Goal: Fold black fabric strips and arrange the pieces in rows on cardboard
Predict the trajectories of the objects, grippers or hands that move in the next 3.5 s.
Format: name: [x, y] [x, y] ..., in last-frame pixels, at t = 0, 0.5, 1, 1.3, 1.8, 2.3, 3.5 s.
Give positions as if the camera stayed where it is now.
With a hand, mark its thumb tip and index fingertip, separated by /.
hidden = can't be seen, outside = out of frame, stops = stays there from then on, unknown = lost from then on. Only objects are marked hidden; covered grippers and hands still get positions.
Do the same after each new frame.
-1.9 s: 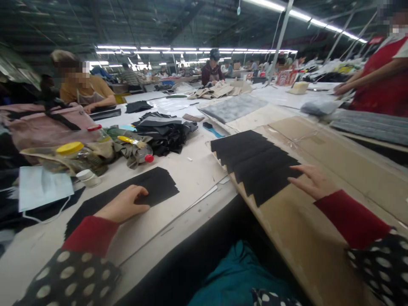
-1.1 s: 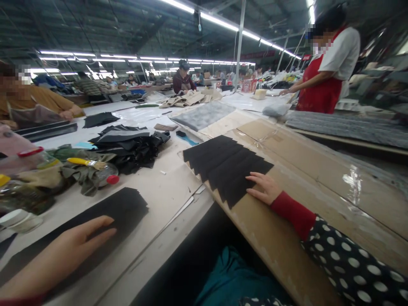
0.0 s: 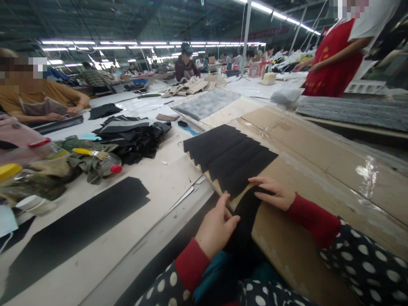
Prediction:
black fabric strip: [243, 221] [248, 219] [260, 201] [264, 180] [260, 176] [259, 179] [258, 179]
left hand: [238, 217]/[230, 194] [237, 225]/[237, 208] [242, 218]/[243, 220] [241, 194]/[242, 191] [238, 189]/[238, 186] [236, 194]/[239, 196] [234, 197]/[237, 192]
right hand: [257, 195]/[253, 195] [262, 193]/[256, 192] [285, 167]/[287, 173] [285, 158]/[286, 161] [278, 157]/[280, 160] [278, 158]/[281, 159] [281, 161]/[281, 161]

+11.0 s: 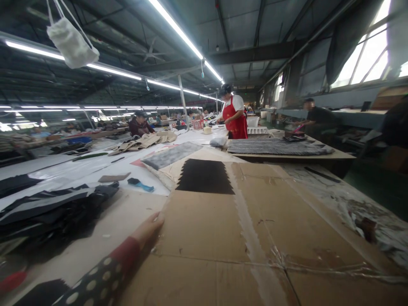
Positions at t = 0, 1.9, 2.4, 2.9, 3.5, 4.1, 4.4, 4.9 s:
large brown cardboard sheet: [245, 221] [232, 202] stops
small stack of black fabric strips: hidden outside outside outside outside [137, 257] [203, 231] [211, 231]
left hand: [167, 216]/[166, 213] outside outside outside outside [52, 297]/[67, 273] [166, 230]/[173, 222] [175, 233]/[178, 220]

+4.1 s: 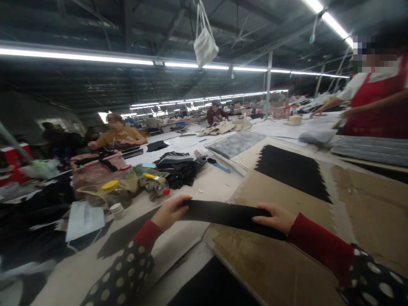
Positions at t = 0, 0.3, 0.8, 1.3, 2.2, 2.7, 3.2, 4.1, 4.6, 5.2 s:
small stack of black fabric strips: [226, 215] [288, 230] [296, 237] [298, 240] [286, 233] stops
blue lint brush: [218, 165] [218, 165] [218, 165] [218, 165] [218, 165] [218, 165] [218, 165] [219, 165] [235, 200] [222, 203]
left hand: [187, 208]/[191, 200] [248, 208]/[253, 205] [254, 215]/[257, 205] [253, 216]/[258, 206] [259, 171]/[257, 167] [258, 169]/[260, 164] [217, 179]/[219, 176] [224, 169]/[225, 170] [239, 184]/[240, 185] [218, 198]/[225, 199]
right hand: [253, 219]/[255, 219] [331, 247]/[326, 244] [353, 273]/[346, 256] [353, 277]/[354, 265] [327, 199]/[326, 195] [320, 198]/[324, 193] unknown

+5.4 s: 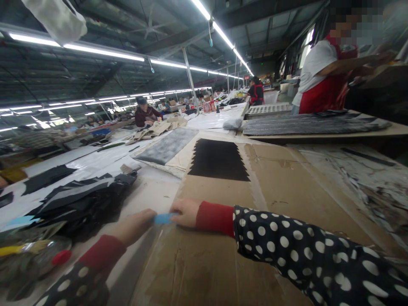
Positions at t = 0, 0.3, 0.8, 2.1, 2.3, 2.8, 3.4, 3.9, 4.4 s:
blue lint brush: [159, 219] [168, 185] [223, 164] [267, 162] [237, 154] [231, 152] [268, 160] [251, 162] [254, 163]
left hand: [151, 222]/[157, 221] [169, 193]/[177, 187] [197, 163]/[195, 156] unknown
right hand: [170, 220]/[172, 218] [178, 212]/[173, 208] [225, 173]/[228, 179] [264, 162]/[263, 166] [239, 159]/[238, 164] [232, 154]/[231, 159] [266, 163]/[265, 166] [253, 165]/[253, 170] [258, 167]/[258, 173]

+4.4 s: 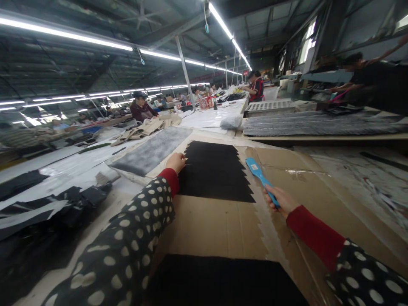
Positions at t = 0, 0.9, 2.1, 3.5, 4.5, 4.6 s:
blue lint brush: [261, 178] [92, 239] hidden hidden [72, 286] [72, 286]
black fabric strip: [214, 163] [214, 171] [212, 165] [214, 163] [213, 174] [213, 174]
left hand: [185, 159]/[184, 159] [96, 231]/[87, 239] unknown
right hand: [266, 185]/[266, 193] [246, 178]/[244, 177] [238, 171]/[239, 167] [243, 167]/[241, 165] [283, 301]/[276, 280] outside/[281, 288]

